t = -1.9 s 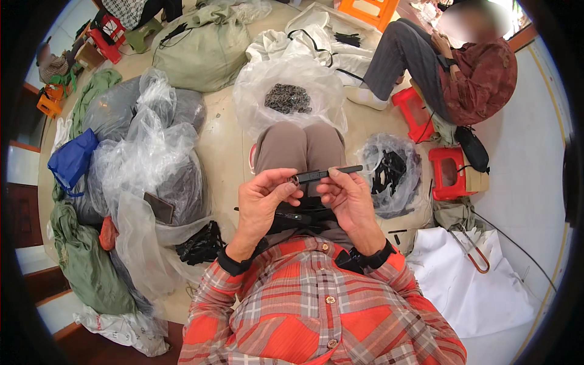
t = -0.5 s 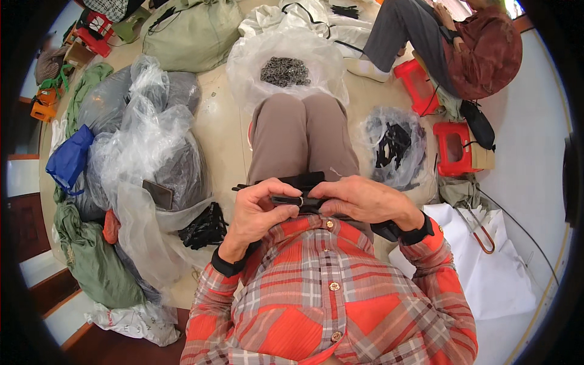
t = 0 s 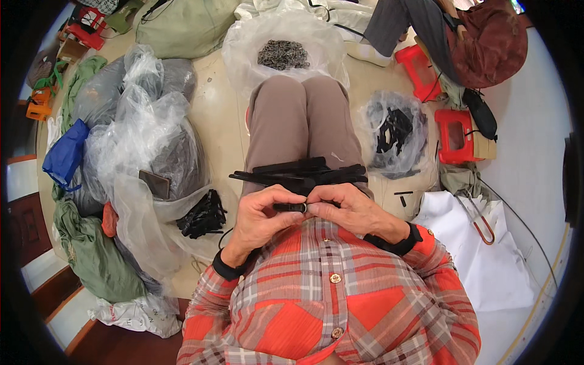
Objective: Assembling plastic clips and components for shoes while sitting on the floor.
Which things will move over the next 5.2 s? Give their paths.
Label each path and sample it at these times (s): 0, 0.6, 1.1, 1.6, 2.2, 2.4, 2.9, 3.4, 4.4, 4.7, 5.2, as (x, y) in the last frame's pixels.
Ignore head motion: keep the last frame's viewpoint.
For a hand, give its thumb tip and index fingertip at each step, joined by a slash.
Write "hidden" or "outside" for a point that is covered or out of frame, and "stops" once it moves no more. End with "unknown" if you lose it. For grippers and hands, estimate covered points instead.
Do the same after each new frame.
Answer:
black shoe strap: (297, 207) (298, 212) (296, 212) (289, 189) (296, 181) (306, 175) (307, 180) (309, 173) (310, 163) (307, 167) (302, 173)
small metal buckle: (304, 208) (307, 212) (306, 212) (302, 201) (298, 187) (296, 182) (295, 186) (300, 179) hidden hidden hidden
left hand: (298, 217)/(301, 201) (301, 219)/(302, 202) (304, 220)/(304, 205) (297, 191)/(293, 178) (293, 189)/(289, 178) (297, 191)/(293, 176) (289, 187)/(289, 179) (295, 180)/(296, 174) (299, 167)/(301, 162) (298, 170)/(299, 164) (291, 169)/(301, 161)
right hand: (312, 210)/(310, 210) (318, 214)/(317, 217) (314, 213)/(311, 215) (291, 202)/(310, 186) (298, 181)/(306, 183) (310, 170)/(310, 187) (306, 178)/(307, 186) (307, 173)/(310, 180) (313, 158)/(319, 173) (311, 164)/(317, 175) (305, 184)/(310, 177)

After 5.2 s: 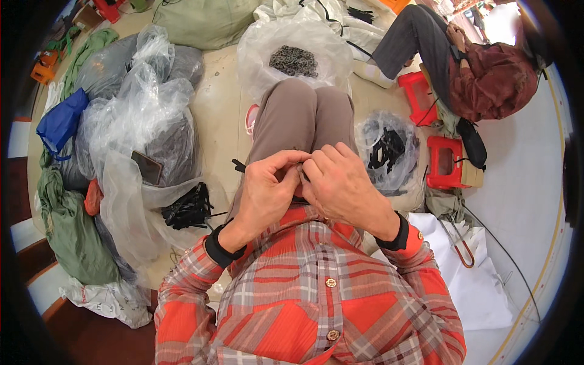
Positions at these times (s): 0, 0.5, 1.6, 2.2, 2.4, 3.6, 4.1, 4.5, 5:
black shoe strap: (308, 171) (302, 176) (307, 167) (301, 173) (301, 173) (298, 178) (299, 166) (289, 178) (182, 209)
small metal buckle: hidden hidden (312, 174) (313, 173) (314, 174) (310, 179) (309, 170) (293, 176) hidden
left hand: (298, 167)/(307, 160) (300, 165)/(308, 156) (306, 179)/(304, 164) (313, 183)/(314, 166) (314, 184)/(315, 166) (310, 187)/(313, 166) (298, 171)/(299, 151) (279, 180)/(278, 171) (177, 212)/(177, 209)
right hand: (308, 182)/(314, 176) (316, 165)/(318, 149) (318, 168)/(305, 161) (320, 169)/(322, 162) (319, 171)/(322, 160) (315, 177)/(310, 180) (316, 172)/(315, 169) (303, 178)/(306, 174) (311, 158)/(317, 158)

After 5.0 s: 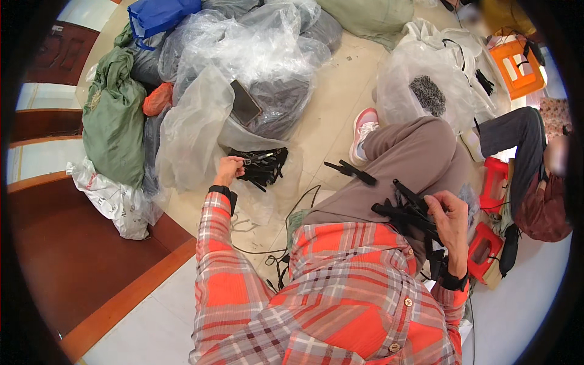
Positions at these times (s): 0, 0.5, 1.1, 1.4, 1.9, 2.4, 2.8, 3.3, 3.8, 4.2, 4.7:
black shoe strap: hidden (297, 128) (297, 128) (307, 129) (418, 131) (442, 196) (426, 212) (442, 209) (445, 208) (446, 207) (454, 194)
small metal buckle: hidden hidden hidden hidden hidden hidden hidden hidden hidden (421, 94) (460, 107)
left hand: (242, 162)/(244, 159) (287, 163)/(288, 159) (303, 137)/(302, 134) (307, 129)/(304, 129) (401, 134)/(410, 121) (305, 188)/(305, 187) (290, 146)/(291, 146) (421, 102)/(422, 99) (413, 92)/(413, 91) (420, 90)/(424, 90) (459, 102)/(461, 102)
right hand: (429, 199)/(431, 201) (437, 203)/(438, 207) (448, 204)/(449, 213) (447, 200)/(450, 210) (436, 125)/(417, 123) (442, 208)/(444, 198) (426, 215)/(424, 201) (453, 209)/(451, 195) (454, 208)/(453, 194) (454, 207)/(452, 195) (463, 205)/(462, 193)

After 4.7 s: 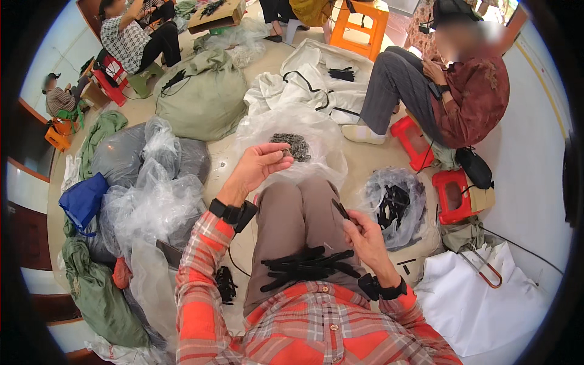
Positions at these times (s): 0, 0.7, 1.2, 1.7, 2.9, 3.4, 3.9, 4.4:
black shoe strap: (345, 214) (320, 247) (319, 251) (312, 255) (303, 291) (306, 295) (298, 279) (313, 272)
small metal buckle: (287, 152) (297, 237) (298, 243) (309, 254) (311, 291) (315, 293) (309, 284) (304, 275)
left hand: (279, 152)/(287, 146) (292, 242)/(296, 229) (292, 247)/(296, 235) (303, 261)/(306, 246) (307, 297)/(308, 285) (312, 297)/(311, 285) (305, 277)/(302, 268) (306, 281)/(304, 269)
right hand: (346, 224)/(344, 212) (326, 253)/(326, 239) (323, 256)/(319, 245) (318, 261)/(313, 250) (317, 293)/(316, 291) (317, 288)/(316, 287) (297, 286)/(314, 274) (317, 266)/(315, 277)

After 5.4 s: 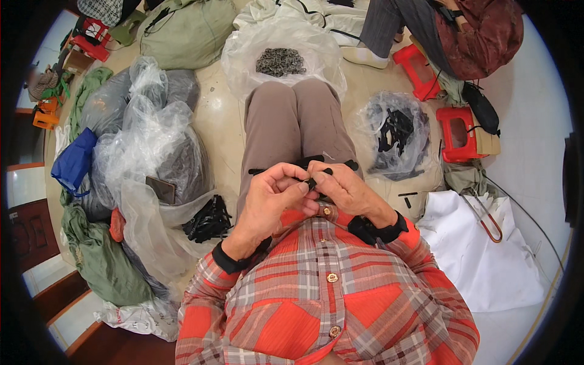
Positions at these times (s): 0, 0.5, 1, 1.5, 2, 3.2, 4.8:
black shoe strap: (316, 180) (315, 180) (306, 182) (298, 185) (305, 169) (295, 175) (291, 166)
small metal buckle: (306, 183) hidden hidden hidden (301, 168) (307, 172) hidden
left hand: (304, 184)/(305, 181) (306, 183)/(307, 179) (298, 182)/(299, 177) (297, 179)/(304, 168) (297, 182)/(299, 163) (306, 181)/(303, 165) (296, 169)/(290, 167)
right hand: (316, 175)/(316, 185) (320, 168)/(311, 185) (301, 193)/(310, 189) (314, 171)/(316, 156) (307, 179)/(305, 155) (315, 168)/(319, 150) (305, 169)/(306, 172)

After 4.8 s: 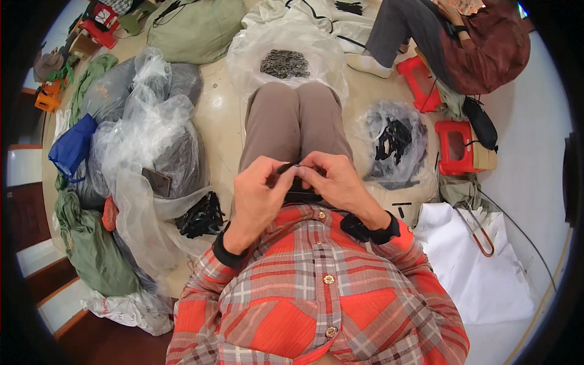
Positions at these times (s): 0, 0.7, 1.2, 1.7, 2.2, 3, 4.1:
black shoe strap: (288, 168) (190, 229) hidden hidden hidden hidden hidden
black shoe strap: hidden hidden hidden hidden (318, 135) (334, 143) (338, 129)
left hand: (294, 171)/(288, 169) (188, 228)/(189, 231) (192, 177)/(193, 176) (272, 78)/(273, 76) (281, 78)/(280, 73) (279, 49)/(281, 48) (288, 57)/(288, 56)
right hand: (302, 172)/(303, 175) (288, 168)/(286, 171) (307, 157)/(306, 154) (306, 171)/(302, 161) (334, 149)/(319, 136) (340, 157)/(339, 135) (347, 140)/(339, 127)

